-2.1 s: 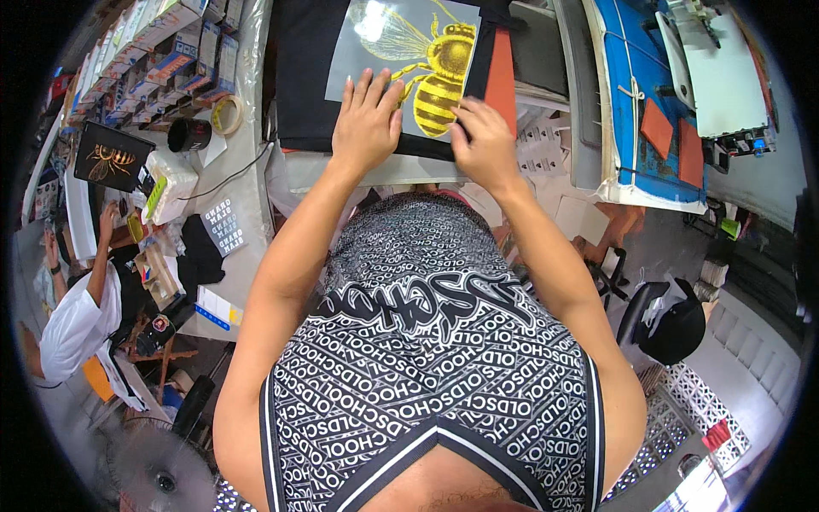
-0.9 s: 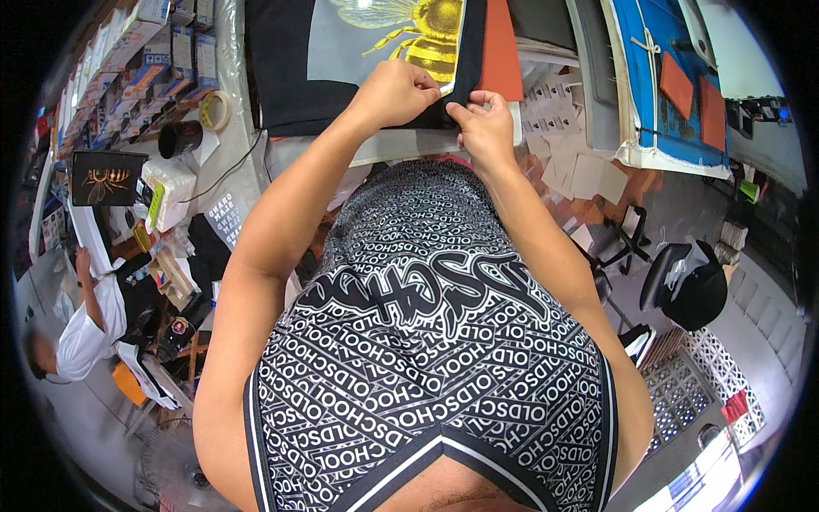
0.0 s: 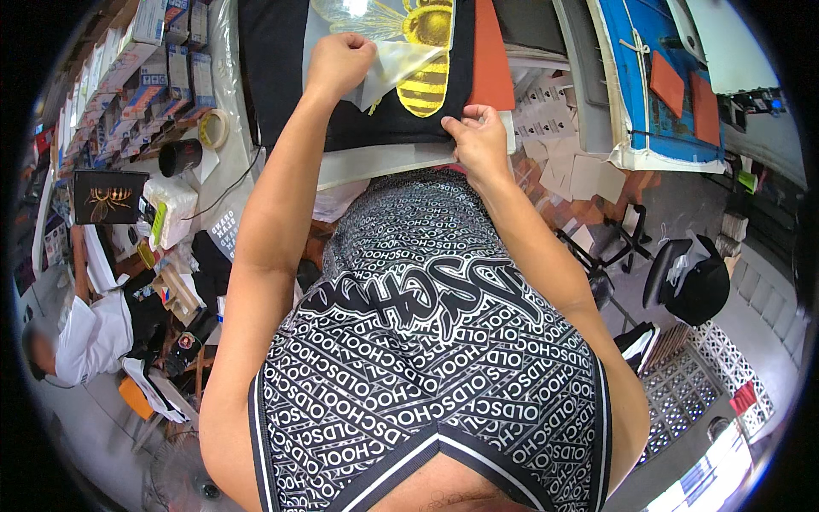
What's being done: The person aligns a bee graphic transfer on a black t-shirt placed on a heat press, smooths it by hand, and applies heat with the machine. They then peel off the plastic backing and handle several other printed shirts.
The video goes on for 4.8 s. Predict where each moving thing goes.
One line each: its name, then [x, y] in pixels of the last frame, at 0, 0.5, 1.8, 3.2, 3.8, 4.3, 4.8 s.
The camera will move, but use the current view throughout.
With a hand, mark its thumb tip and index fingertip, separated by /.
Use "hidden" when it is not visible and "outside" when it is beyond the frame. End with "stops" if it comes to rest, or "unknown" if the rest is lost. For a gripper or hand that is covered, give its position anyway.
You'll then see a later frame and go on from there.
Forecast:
translucent transfer film: [381, 45] [378, 35] [314, 30] [303, 197] [301, 102] hidden hidden
black t-shirt with bee print: [361, 51] [361, 51] [361, 51] [361, 51] [361, 51] [358, 19] [363, 30]
left hand: [372, 45]/[366, 47] [361, 42]/[357, 46] [243, 66]/[244, 70] [269, 218]/[278, 198] [315, 162]/[303, 148] [324, 152]/[323, 150] [212, 50]/[216, 44]
right hand: [442, 119]/[463, 111] [434, 93]/[460, 57] [404, 108]/[437, 60] [338, 19]/outside [352, 243]/[334, 229] [454, 102]/[457, 91] outside

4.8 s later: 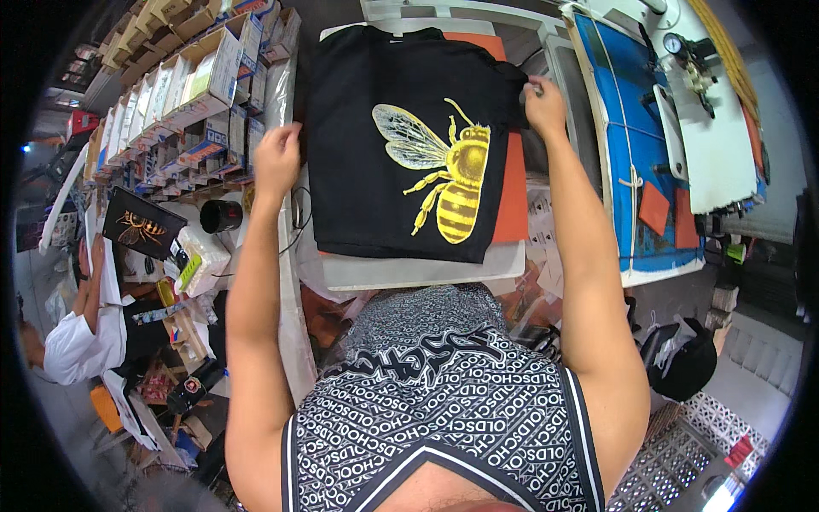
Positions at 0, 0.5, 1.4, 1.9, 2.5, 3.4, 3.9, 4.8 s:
black t-shirt with bee print: [409, 143] [439, 160] [432, 132] [427, 128] [432, 116] [428, 125] stops
left hand: [294, 138]/[296, 132] [367, 63]/[365, 48] [373, 56]/[366, 42] [329, 69]/[323, 73] [432, 213]/[430, 202] [474, 114]/[476, 91] [483, 127]/[493, 99] [480, 131]/[486, 97]
right hand: [526, 87]/[533, 79] [534, 103]/[542, 99] [474, 76]/[483, 58] [506, 127]/[513, 115] [526, 98]/[521, 90] [509, 92]/[515, 87] [512, 92]/[518, 87] [525, 85]/[528, 86]

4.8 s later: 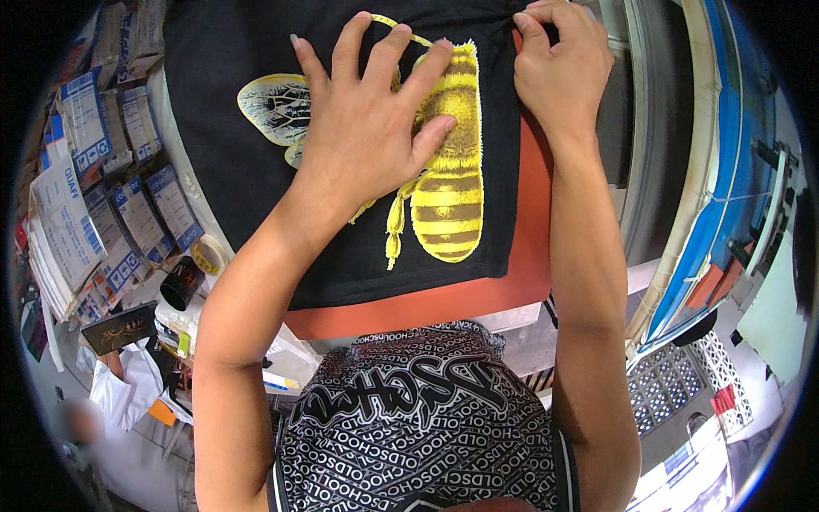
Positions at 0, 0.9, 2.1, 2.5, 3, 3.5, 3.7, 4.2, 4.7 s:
black t-shirt with bee print: [352, 134] [349, 138] [316, 219] stops
left hand: [442, 116]/[449, 49] [437, 115]/[454, 53] [424, 64]/[422, 13] [425, 61]/[421, 10] [428, 63]/[420, 13] [420, 60]/[404, 4] [419, 120]/[410, 69] [424, 167]/[420, 154] unknown
right hand: [532, 19]/[537, 23] [510, 16]/[517, 18] unknown

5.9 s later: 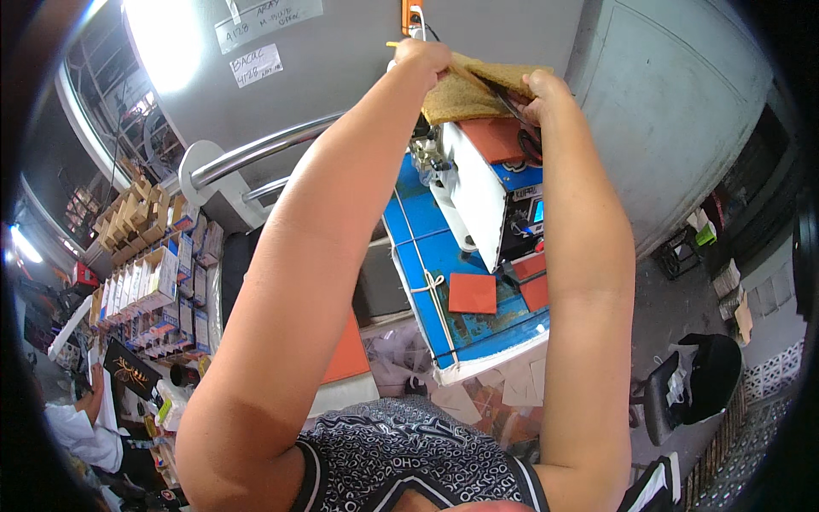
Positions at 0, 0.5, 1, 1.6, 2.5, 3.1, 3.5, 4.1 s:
black t-shirt with bee print: [238, 269] [238, 269] [238, 269] [258, 303] [257, 299] [247, 297] [243, 290] [246, 287]
tan foam pad: [484, 74] [236, 177] [288, 332] [360, 373] [303, 397] [293, 366] [273, 343] [300, 326]
left hand: [442, 56]/[431, 56] [168, 185]/[179, 162] [272, 366]/[285, 348] [294, 351]/[292, 346] [278, 327]/[278, 322] [264, 321]/[265, 314] stops
right hand: [525, 74]/[523, 79] [465, 66]/[500, 41] [347, 358]/[330, 372] [408, 410]/[424, 379] [341, 414]/[342, 383] [321, 376]/[330, 347] [291, 340]/[292, 324] [318, 312]/[311, 303]

